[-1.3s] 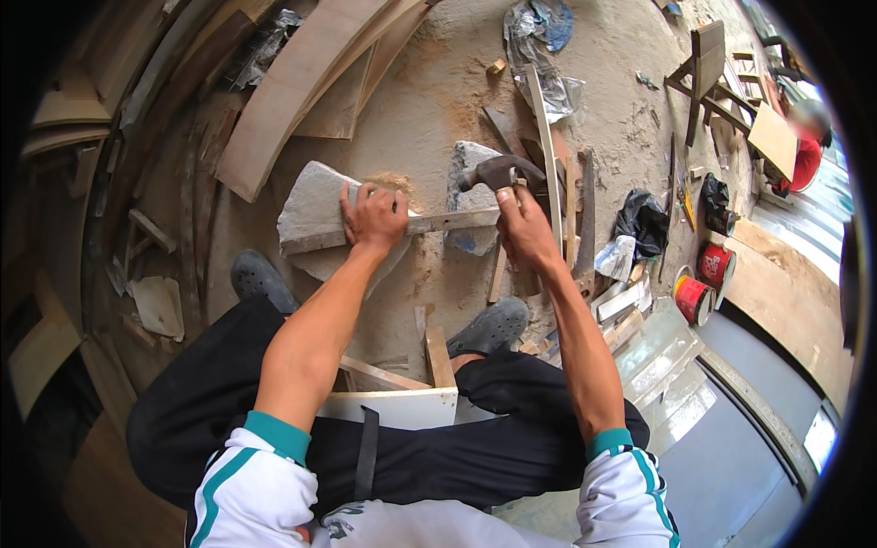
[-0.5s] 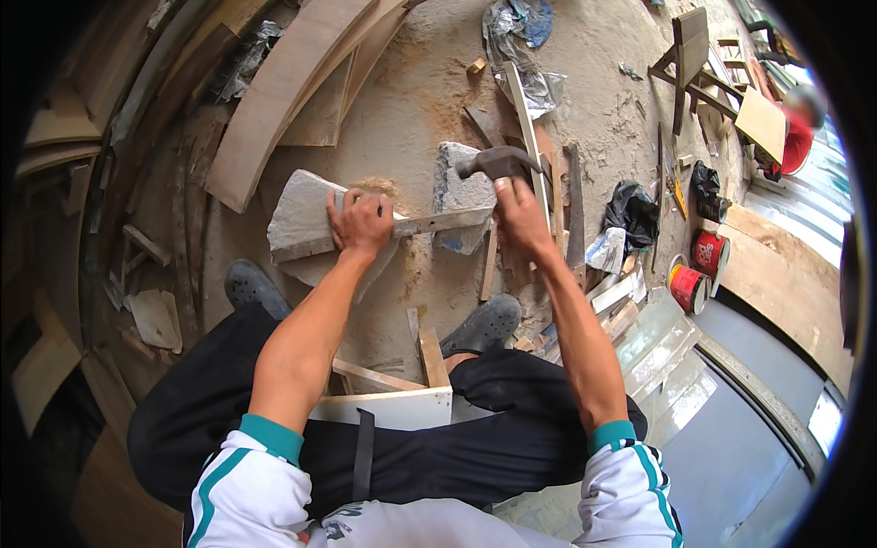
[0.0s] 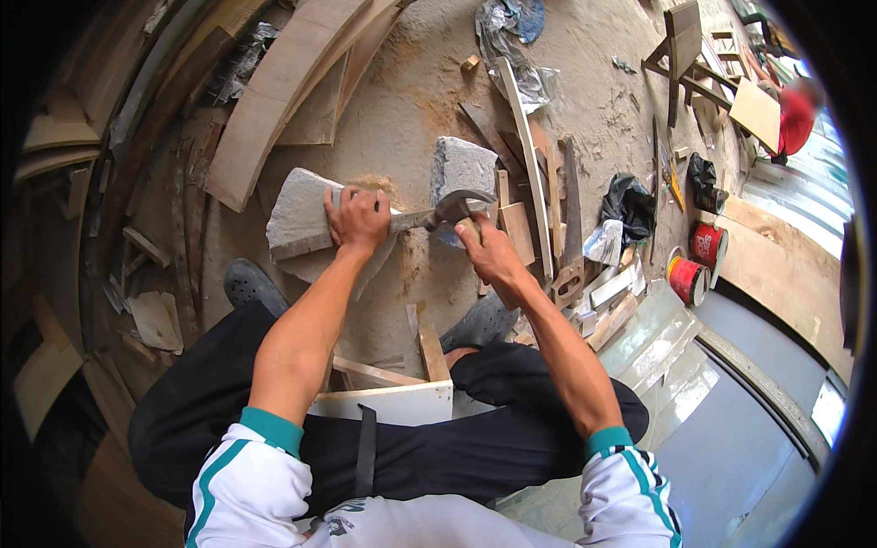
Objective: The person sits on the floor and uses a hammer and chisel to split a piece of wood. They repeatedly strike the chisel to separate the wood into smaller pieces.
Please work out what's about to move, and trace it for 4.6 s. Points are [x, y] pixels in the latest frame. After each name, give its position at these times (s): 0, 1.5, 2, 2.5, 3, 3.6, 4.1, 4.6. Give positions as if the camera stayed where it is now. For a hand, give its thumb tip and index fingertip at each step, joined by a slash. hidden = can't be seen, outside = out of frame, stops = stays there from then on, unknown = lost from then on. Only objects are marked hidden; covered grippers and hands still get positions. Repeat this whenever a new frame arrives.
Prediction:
claw hammer with wooden handle: [473, 229] [473, 237] [451, 255] [443, 273] [435, 258] [509, 335] [461, 389] [481, 343]
long thin dark wooden strip: [384, 227] [382, 224] [381, 223] [382, 224] [380, 225] [412, 218] [447, 292] [361, 254]
left hand: [381, 194]/[375, 200] [381, 190]/[374, 198] [382, 190]/[375, 199] [382, 190]/[377, 199] [383, 190]/[375, 199] [410, 223]/[401, 214] [445, 295]/[419, 290] [400, 261]/[378, 233]
right hand: [462, 225]/[470, 215] [454, 246]/[471, 233] [437, 264]/[448, 244] [441, 287]/[453, 262] [433, 273]/[446, 249] [492, 342]/[494, 327] [449, 401]/[451, 385] [464, 362]/[478, 324]

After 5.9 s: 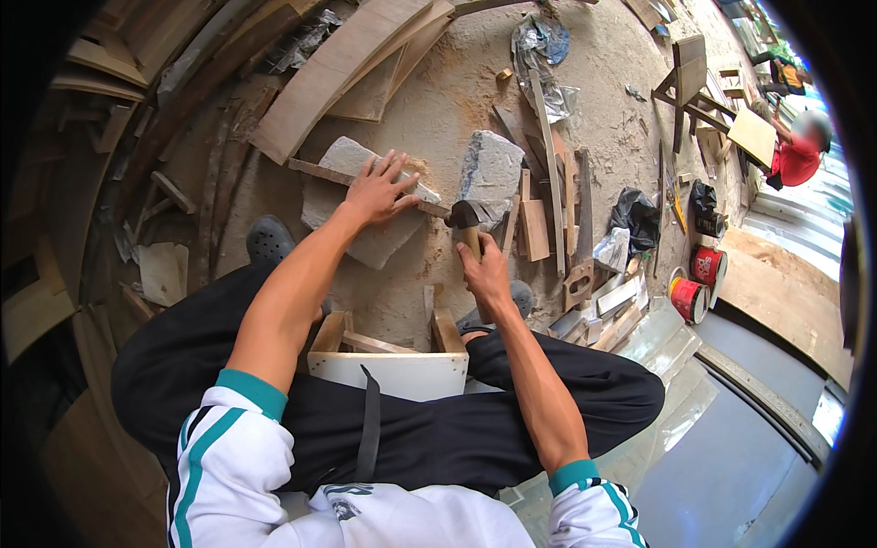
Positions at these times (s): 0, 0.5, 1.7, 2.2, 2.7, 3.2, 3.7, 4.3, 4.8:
claw hammer with wooden handle: [469, 234] [467, 238] [440, 234] [430, 220] [434, 234] [417, 239] [428, 246] [431, 240] [420, 249]
long thin dark wooden strip: [370, 188] [370, 188] [418, 174] [417, 177] stops
left hand: [415, 202]/[417, 173] [397, 183]/[355, 186] [373, 215]/[372, 200] [375, 223]/[380, 200] stops
right hand: [461, 245]/[470, 238] [459, 249]/[467, 244] [429, 242]/[442, 233] [420, 228]/[431, 220] [415, 237]/[426, 231] [407, 243]/[420, 236] [413, 245]/[424, 237] [414, 249]/[430, 235] [410, 259]/[419, 238]

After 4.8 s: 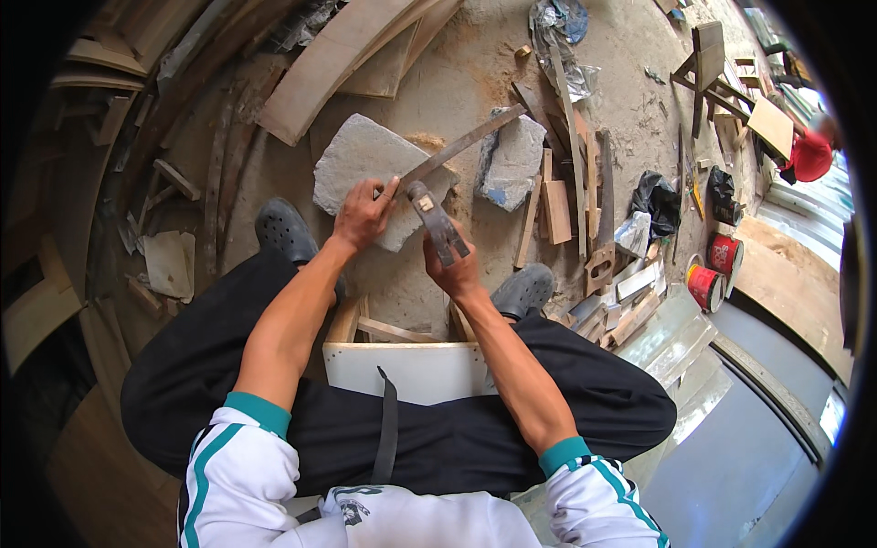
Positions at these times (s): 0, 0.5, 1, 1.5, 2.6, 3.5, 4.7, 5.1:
claw hammer with wooden handle: [438, 230] [434, 224] [443, 210] [441, 219] [439, 212] [518, 237] [503, 207] [506, 213]
long thin dark wooden strip: [438, 158] [438, 156] [435, 152] [437, 153] [434, 148] [428, 146] [501, 187] [502, 185]
left hand: [391, 204]/[400, 178] [392, 204]/[399, 178] [391, 202]/[399, 177] [391, 201]/[399, 175] [388, 194]/[394, 168] [377, 194]/[369, 170] [448, 197]/[455, 161] unknown
right hand: [428, 241]/[438, 218] [430, 239]/[438, 225] [437, 221]/[443, 209] [428, 234]/[435, 217] [426, 225]/[431, 216] [506, 249]/[517, 243] [483, 212]/[494, 202] [486, 214]/[497, 202]

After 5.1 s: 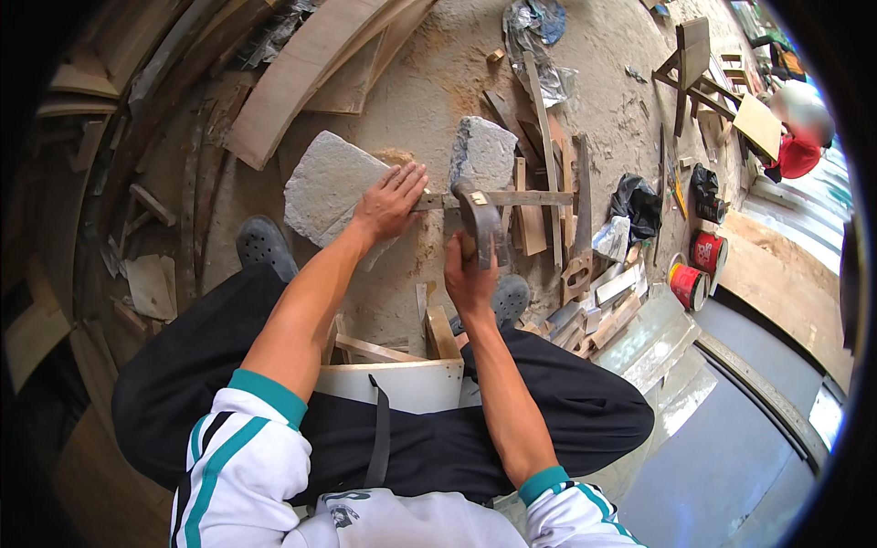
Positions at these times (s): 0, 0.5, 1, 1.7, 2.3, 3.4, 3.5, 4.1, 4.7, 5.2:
claw hammer with wooden handle: [476, 233] [469, 229] [468, 224] [485, 211] [471, 215] [468, 181] [468, 197] [485, 161] [474, 238] [471, 232]
right hand: [455, 235]/[465, 222] [451, 239]/[460, 231] [451, 230]/[461, 226] [469, 206]/[481, 215] [460, 225]/[465, 227] [466, 193]/[466, 183] [473, 207]/[472, 199] [476, 183]/[481, 182] [481, 250]/[482, 249] [480, 241]/[483, 242]

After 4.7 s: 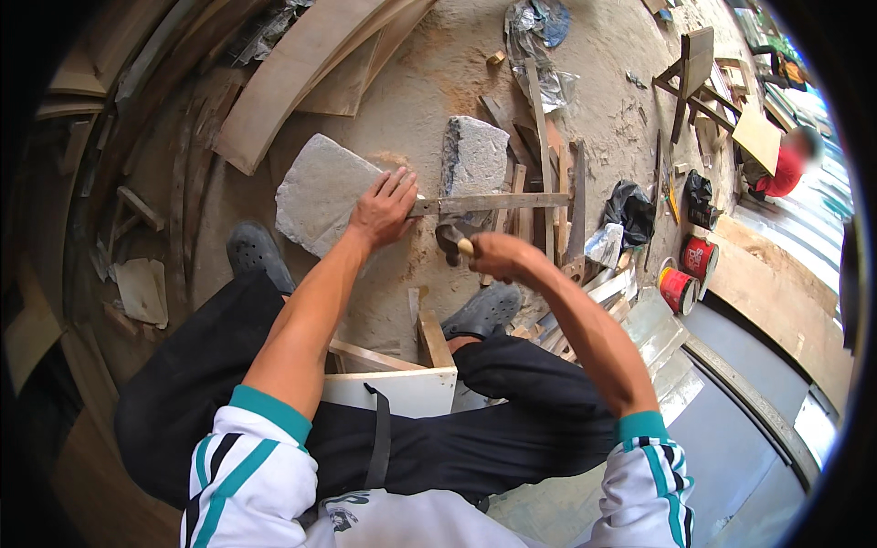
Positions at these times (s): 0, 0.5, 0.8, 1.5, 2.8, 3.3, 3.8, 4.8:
claw hammer with wooden handle: [467, 247] [465, 241] [492, 162] [496, 216] [473, 235] [481, 266] [530, 315] [509, 401]
long thin dark wooden strip: [470, 203] [470, 203] [470, 204] [471, 207] [468, 203] [472, 200] [503, 218] [599, 255]
right hand: [474, 260]/[475, 258] [473, 251]/[476, 251] [476, 189]/[481, 189] [485, 228]/[492, 227] [459, 252]/[463, 241] [466, 279]/[475, 272] [514, 307]/[512, 312] [492, 413]/[491, 403]

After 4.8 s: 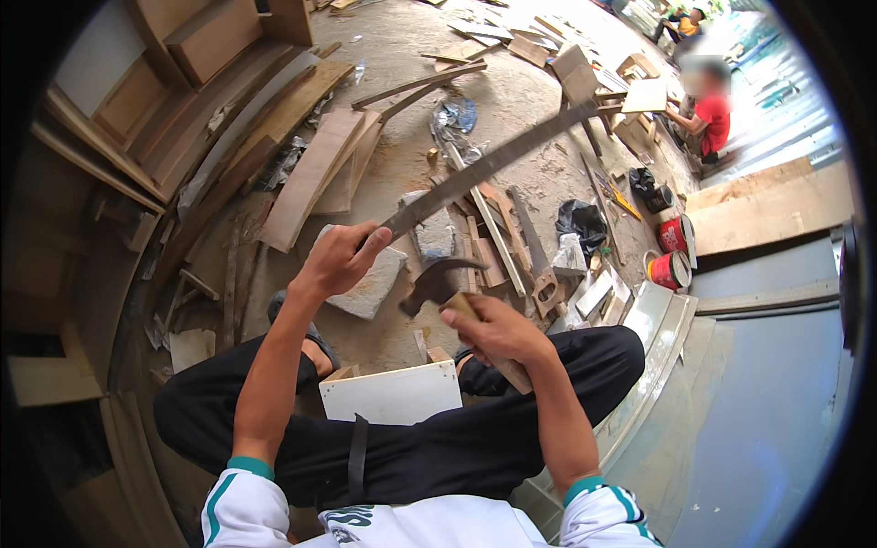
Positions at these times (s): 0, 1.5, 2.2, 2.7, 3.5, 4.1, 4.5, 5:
claw hammer with wooden handle: [463, 310] [448, 303] [446, 300] [487, 253] [485, 241] [466, 257] [453, 254] [421, 272]
long thin dark wooden strip: [459, 182] [444, 226] [439, 222] [412, 178] [413, 259] [422, 221] [410, 243] [388, 280]
left hand: [389, 232]/[382, 249] [398, 278]/[390, 307] [397, 284]/[389, 307] [358, 211]/[394, 230] [402, 291]/[402, 288] [397, 277]/[384, 270] [371, 284]/[352, 279] [357, 289]/[344, 284]
right hand: [446, 311]/[457, 326] [432, 310]/[458, 298] [432, 307]/[450, 299] [471, 252]/[476, 251] [482, 239]/[484, 240] [451, 265]/[475, 257] [442, 261]/[465, 268] [434, 280]/[435, 282]

